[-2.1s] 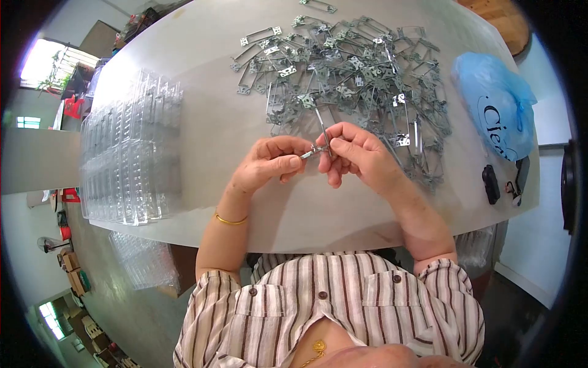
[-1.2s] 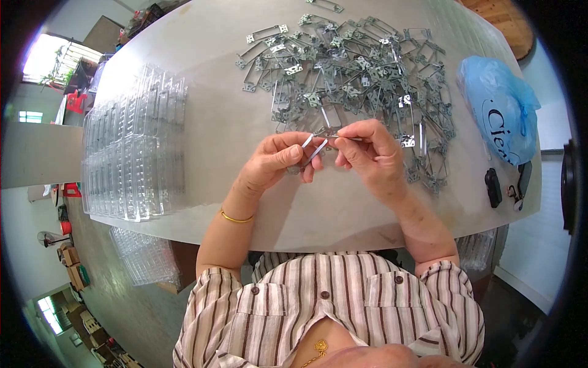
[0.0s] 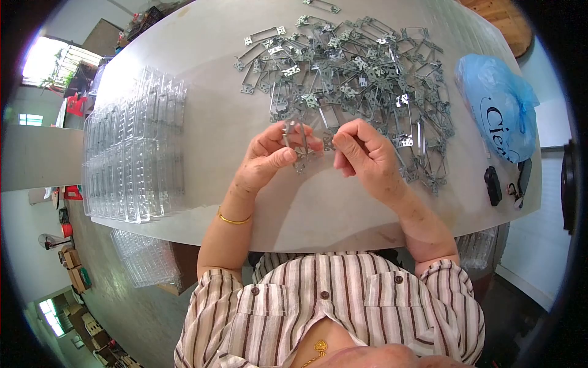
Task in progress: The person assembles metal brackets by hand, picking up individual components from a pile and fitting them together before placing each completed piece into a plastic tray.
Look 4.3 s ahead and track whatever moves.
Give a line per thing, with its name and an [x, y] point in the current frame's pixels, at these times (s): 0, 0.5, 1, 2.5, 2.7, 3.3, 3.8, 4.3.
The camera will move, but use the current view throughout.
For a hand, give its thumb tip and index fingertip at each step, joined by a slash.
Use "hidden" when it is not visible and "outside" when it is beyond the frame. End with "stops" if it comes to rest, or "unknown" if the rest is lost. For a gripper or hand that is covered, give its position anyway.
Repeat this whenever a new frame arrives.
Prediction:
rectangular metal bracket: [295, 145] [294, 140] [309, 149] [312, 148] [316, 150] [313, 162] [304, 149] [303, 150]
thin metal pick tool: [334, 140] [327, 142] [331, 136] [336, 137] [336, 138] [329, 149] [350, 127] [345, 134]
left hand: [295, 156]/[307, 128] [301, 156]/[302, 120] [292, 138]/[304, 152] [307, 152]/[311, 161] [312, 158]/[315, 167] [317, 171]/[318, 170] [294, 141]/[299, 157] [292, 139]/[299, 156]
right hand: [339, 140]/[341, 148] [336, 137]/[329, 143] [335, 151]/[340, 147] [339, 143]/[340, 131] [337, 140]/[335, 136] [336, 147]/[341, 147] [349, 127]/[350, 126] [344, 137]/[350, 129]

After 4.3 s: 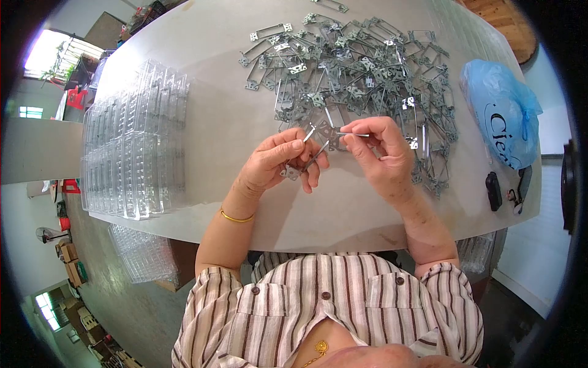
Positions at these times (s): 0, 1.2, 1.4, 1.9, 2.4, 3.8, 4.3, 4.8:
rectangular metal bracket: [309, 150] [321, 155] [323, 160] [328, 169] [313, 157] [313, 148] [332, 154] [326, 148]
thin metal pick tool: [352, 134] [336, 140] [334, 146] [341, 164] [359, 131] [340, 150] [351, 140] [347, 141]
left hand: [298, 138]/[305, 156] [317, 162]/[322, 165] [319, 166]/[316, 178] [323, 179]/[319, 187] [311, 154]/[308, 170] [312, 155]/[319, 159] [326, 168]/[324, 164] [313, 146]/[319, 132]
right hand: [351, 137]/[358, 130] [352, 126]/[338, 137] [350, 129]/[333, 143] [343, 147]/[345, 155] [356, 130]/[358, 129] [349, 149]/[348, 155] [359, 134]/[355, 136] [345, 147]/[353, 147]

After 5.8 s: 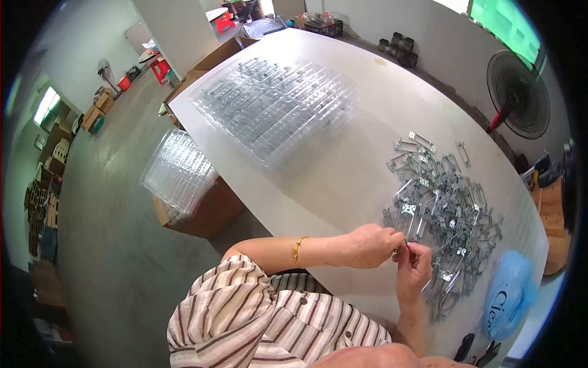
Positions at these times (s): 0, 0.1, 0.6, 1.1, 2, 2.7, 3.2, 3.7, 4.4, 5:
rectangular metal bracket: [398, 249] [396, 248] [353, 204] [243, 121] [243, 121] hidden hidden hidden hidden hidden
thin metal pick tool: [408, 251] [406, 249] [375, 249] [324, 262] [325, 261] [325, 261] [326, 261] [324, 257] [318, 263] [319, 263]
left hand: [388, 253]/[392, 246] [387, 252]/[390, 245] [342, 203]/[350, 196] [239, 116]/[244, 114] [243, 117]/[249, 119] [213, 104]/[224, 97] [205, 102]/[214, 91] [312, 152]/[328, 144] [424, 194]/[428, 193] [442, 218]/[452, 209]
right hand: [403, 249]/[409, 248] [401, 247]/[406, 247] [372, 253]/[375, 251] [320, 264]/[323, 262] [322, 263]/[326, 260] [323, 263]/[326, 260] [324, 263]/[328, 259] [327, 263]/[327, 261] [323, 269]/[326, 267] [322, 272]/[325, 266]

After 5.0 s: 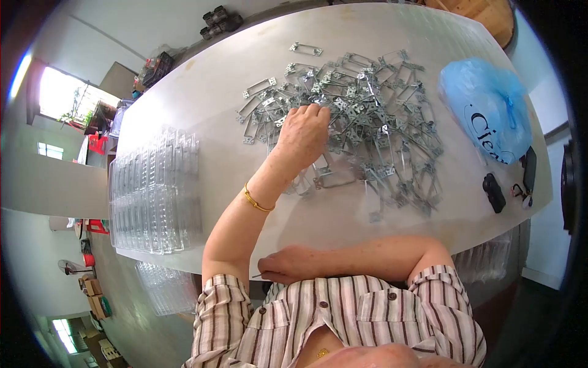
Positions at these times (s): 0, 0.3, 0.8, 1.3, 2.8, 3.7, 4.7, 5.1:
thin metal pick tool: [260, 275] [260, 274] [266, 271] [275, 231] [294, 181] [296, 186] [305, 175] [296, 178]
rectangular metal bracket: hidden hidden [283, 149] [261, 178] [283, 184] [289, 192] [275, 192] [276, 192]
left hand: [324, 133]/[325, 116] [323, 130]/[323, 118] [279, 147]/[292, 142] [247, 161]/[278, 175] [275, 180]/[290, 187] [288, 195]/[290, 193] [264, 173]/[293, 194] [265, 175]/[294, 194]
right hand: [268, 279]/[268, 271] [268, 278]/[269, 271] [266, 276]/[268, 270] [269, 236]/[270, 236] [297, 187]/[299, 185] [298, 184]/[300, 187] [308, 180]/[312, 173] [303, 186]/[302, 179]

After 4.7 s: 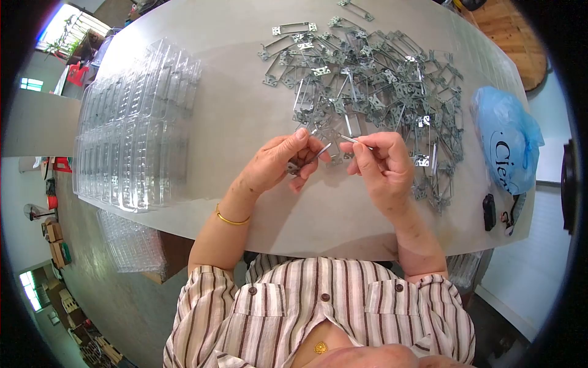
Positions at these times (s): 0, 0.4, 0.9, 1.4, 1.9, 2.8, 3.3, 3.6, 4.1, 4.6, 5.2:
thin metal pick tool: [356, 142] [345, 143] [342, 146] [331, 153] [341, 146] [343, 144] [346, 144] [335, 150] stops
rectangular metal bracket: [308, 152] [308, 152] [314, 158] [304, 167] [313, 152] [320, 151] [313, 142] [306, 141] [309, 154] [317, 152] [325, 160]
left hand: [303, 125]/[326, 159] [303, 127]/[326, 160] [310, 138]/[326, 167] [304, 143]/[319, 181] [307, 134]/[326, 155] [317, 143]/[324, 157] [301, 164]/[324, 124] [303, 161]/[321, 131] [307, 154]/[327, 157] [314, 155]/[328, 161] [323, 172]/[325, 166]
right hand: [358, 148]/[365, 142] [348, 153]/[356, 146] [344, 158]/[351, 151] [343, 157]/[346, 145] [345, 155]/[348, 147] [350, 151]/[353, 147] [353, 145]/[349, 144] [345, 148]/[338, 149] [346, 154]/[343, 156] [346, 155]/[344, 159] [342, 156]/[337, 153]

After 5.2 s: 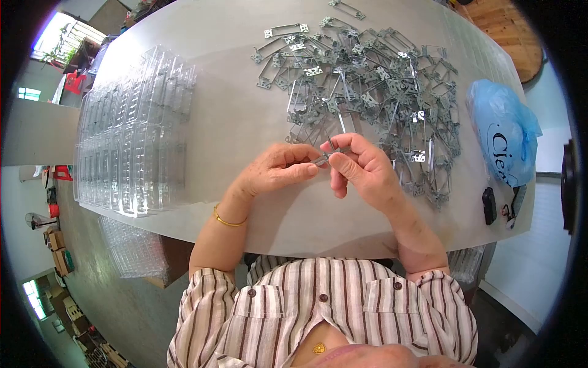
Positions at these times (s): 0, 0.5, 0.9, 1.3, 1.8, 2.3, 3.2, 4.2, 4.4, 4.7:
thin metal pick tool: [332, 145] [343, 163] [354, 143] [344, 147] [333, 151] [327, 156] [330, 146] [328, 153] [329, 154] [348, 136]
rectangular metal bracket: [320, 159] [321, 170] [302, 165] [297, 160] [300, 161] [300, 168] [295, 157] [312, 155] [312, 154] [305, 151]
left hand: [317, 171]/[320, 165] [320, 185]/[325, 172] [307, 160]/[323, 165] [298, 148]/[317, 159] [301, 150]/[320, 162] [303, 157]/[319, 172] [291, 143]/[315, 157] [315, 163]/[315, 159] [310, 161]/[315, 153] [315, 163]/[310, 147]
right hand: [335, 155]/[330, 152] [340, 150]/[339, 156] [357, 138]/[355, 139] [345, 153]/[350, 144] [336, 161]/[340, 155] [331, 167]/[334, 159] [337, 157]/[338, 147] [332, 160]/[331, 162] [335, 161]/[334, 163] [348, 147]/[346, 147]

